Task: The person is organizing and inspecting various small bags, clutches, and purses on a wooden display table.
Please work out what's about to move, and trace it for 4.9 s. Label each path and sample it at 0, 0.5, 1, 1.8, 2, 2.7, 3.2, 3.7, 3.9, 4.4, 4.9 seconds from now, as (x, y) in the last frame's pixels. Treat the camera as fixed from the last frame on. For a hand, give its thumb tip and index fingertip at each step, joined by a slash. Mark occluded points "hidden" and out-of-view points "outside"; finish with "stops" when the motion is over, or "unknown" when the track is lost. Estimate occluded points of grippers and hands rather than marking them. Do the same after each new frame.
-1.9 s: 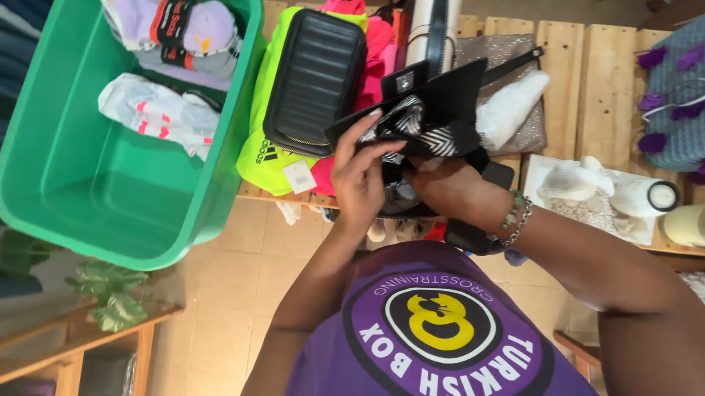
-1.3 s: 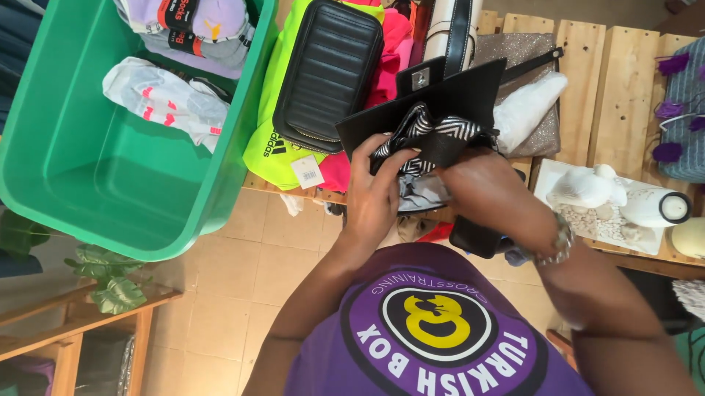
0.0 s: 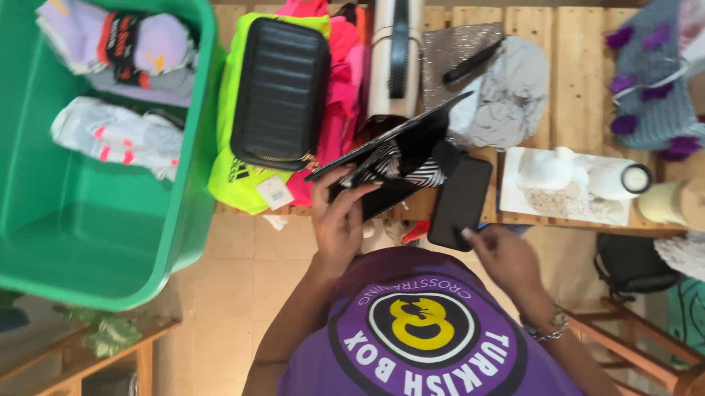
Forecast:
black rhinestone handbag with chevron strap: (394, 167) (395, 162) (395, 162) (397, 164) (400, 163) (397, 172) (389, 183) (384, 192) (383, 193) (383, 195) (381, 189)
black smartphone: (459, 202) (483, 231) outside (686, 211) stops
left hand: (354, 190)/(374, 185) (356, 189)/(374, 187) (352, 183)/(366, 182) (355, 186)/(369, 183) (352, 187)/(367, 182) (356, 201)/(344, 158) (265, 179)/(261, 159) (173, 193)/(166, 167) (221, 209)/(188, 174) (177, 214)/(178, 176) (173, 164)/(176, 111)
right hand: (462, 235)/(474, 243) (489, 269)/(484, 268) outside/(694, 260) outside/(677, 251) (697, 324)/outside (429, 180)/(443, 150) (508, 136)/(533, 104) (562, 96)/(583, 73) (554, 94)/(585, 69) (558, 82)/(575, 58) (542, 64)/(544, 49)

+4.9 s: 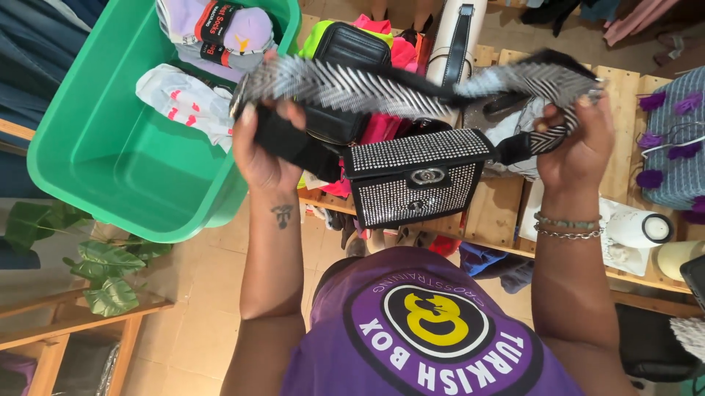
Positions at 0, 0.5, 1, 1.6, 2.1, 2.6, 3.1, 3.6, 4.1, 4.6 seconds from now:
black rhinestone handbag with chevron strap: (416, 179) (414, 175) (412, 186) (416, 186) (414, 184) (405, 165) (415, 198) (428, 235) (422, 191) (435, 192)
left hand: (252, 116)/(263, 78) (334, 175)/(343, 120) (398, 172)/(403, 162) (368, 131)/(372, 127) (364, 128)/(368, 125) (354, 125)/(356, 124) (363, 167)/(364, 166) (390, 309)/(398, 279) (363, 126)/(364, 128) (369, 159)/(368, 113)
right hand: (577, 100)/(579, 88) (538, 124)/(543, 114) (441, 211)/(449, 198) (419, 246)/(418, 239) (421, 243)/(418, 236) (445, 205)/(487, 171) (442, 211)/(475, 199) (460, 212)/(468, 189) (453, 219)/(465, 200) (466, 202)/(469, 183)

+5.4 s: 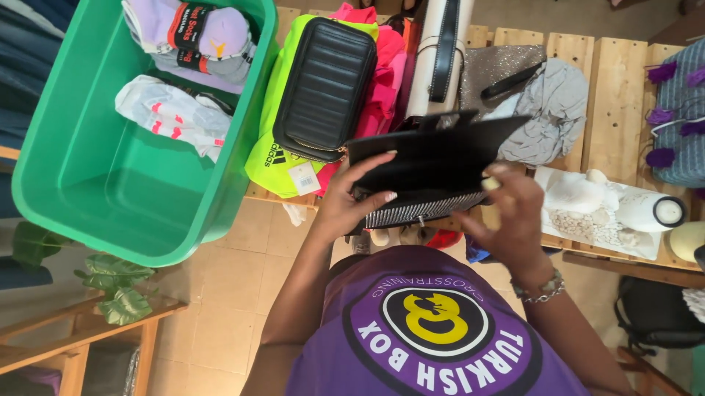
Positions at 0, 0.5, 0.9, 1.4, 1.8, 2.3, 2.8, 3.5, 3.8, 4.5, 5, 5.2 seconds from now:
crumpled gray stuffing paper: (551, 110) (551, 110) (543, 104) (608, 93) (412, 214) (411, 220) (394, 213) (412, 211) (415, 209) (370, 217) hidden hidden
white stuffing wad: (502, 109) (502, 109) (502, 109) (502, 109) (502, 109) (502, 109) (502, 109) (516, 111) (531, 117) (386, 241) (383, 214) (378, 217)
left hand: (393, 198)/(390, 157) (394, 226)/(372, 147) (393, 233)/(371, 159) (390, 231)/(367, 157) (376, 232)/(364, 154) (358, 206)/(356, 157) (357, 214)/(361, 164) (358, 215)/(363, 170) (358, 216)/(364, 172) (354, 211)/(363, 166) stops
right hand: (450, 207)/(484, 174) (446, 238)/(453, 219) (500, 134)/(551, 89) (660, 127)/(609, 66) (457, 243)/(417, 211) (447, 235)/(418, 214) (421, 220)/(404, 200) (512, 154)/(512, 116) (510, 139)/(509, 117) (425, 225)/(395, 208) (423, 219)/(416, 203) (420, 206)/(417, 206)

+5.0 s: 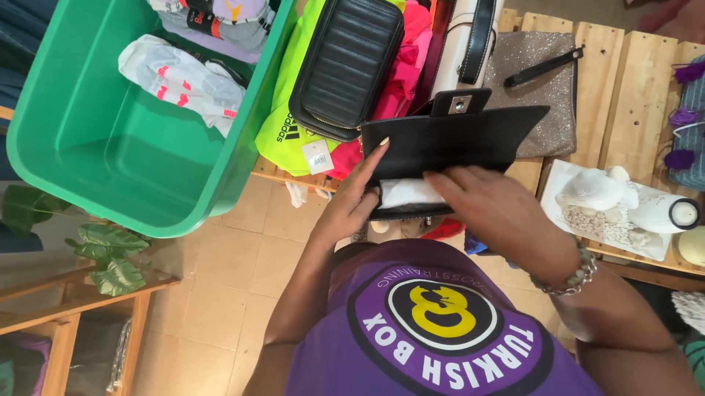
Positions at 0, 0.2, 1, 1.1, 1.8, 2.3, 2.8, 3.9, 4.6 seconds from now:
black rhinestone handbag with chevron strap: (444, 163) (442, 161) (442, 178) (442, 176) (445, 172) (449, 165) (443, 166) (452, 157) (454, 160)
left hand: (372, 193)/(389, 145) (372, 195)/(389, 144) (385, 180)/(386, 165) (383, 174)/(383, 159) (376, 180)/(380, 186) (419, 184)/(421, 135) (412, 196)/(423, 134) (426, 190)/(421, 135) (422, 197)/(426, 139)
right hand: (443, 204)/(437, 187) (440, 190)/(436, 190) (465, 197)/(463, 192) (493, 202)/(497, 198) (483, 167)/(490, 149) (495, 200)/(493, 196) (433, 205)/(440, 210) (430, 202)/(438, 200) (437, 197)/(423, 210)

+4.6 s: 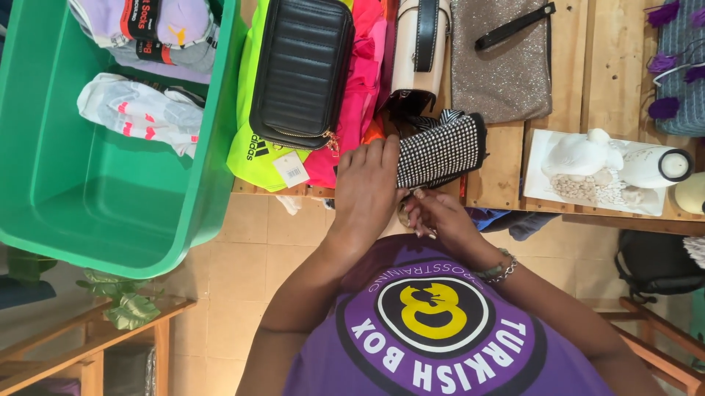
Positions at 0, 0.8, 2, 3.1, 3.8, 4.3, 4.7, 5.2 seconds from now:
black rhinestone handbag with chevron strap: (427, 154) (427, 181) (432, 142) (428, 155) (419, 160) (417, 161) (419, 184) (421, 232)
white stuffing wad: hidden hidden hidden hidden hidden hidden (415, 187) (433, 213)
left hand: (402, 196)/(394, 138) (387, 217)/(388, 171) (416, 201)/(413, 191) (409, 190)/(411, 212) (405, 207)/(394, 207) (391, 217)/(392, 199) (309, 170)/(257, 142) (316, 200)/(351, 192)
right hand: (417, 193)/(406, 209) (496, 192)/(489, 143) (465, 192)/(468, 172) (443, 203)/(457, 180) (440, 208)/(452, 184) (447, 210)/(458, 185) (453, 227)/(449, 211) (495, 162)/(472, 155)

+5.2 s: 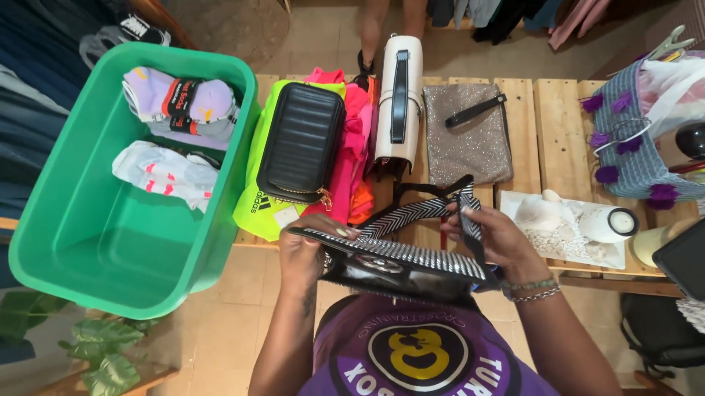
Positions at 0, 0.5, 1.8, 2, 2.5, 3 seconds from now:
black rhinestone handbag with chevron strap: (402, 273) (434, 273) (418, 190) (422, 193) (417, 194) (425, 184)
white stuffing wad: (411, 254) (428, 278) (411, 193) (414, 191) (414, 193) hidden
left hand: (308, 238)/(339, 234) (379, 225)/(385, 233) (356, 167)/(370, 159) (357, 169)/(370, 160) (360, 171)/(373, 161) (364, 177)/(379, 166)
right hand: (466, 213)/(447, 208) (467, 238)/(441, 219) (643, 173)/(646, 161) (562, 152)/(569, 146) (421, 238)/(415, 227) (375, 216)/(366, 209)

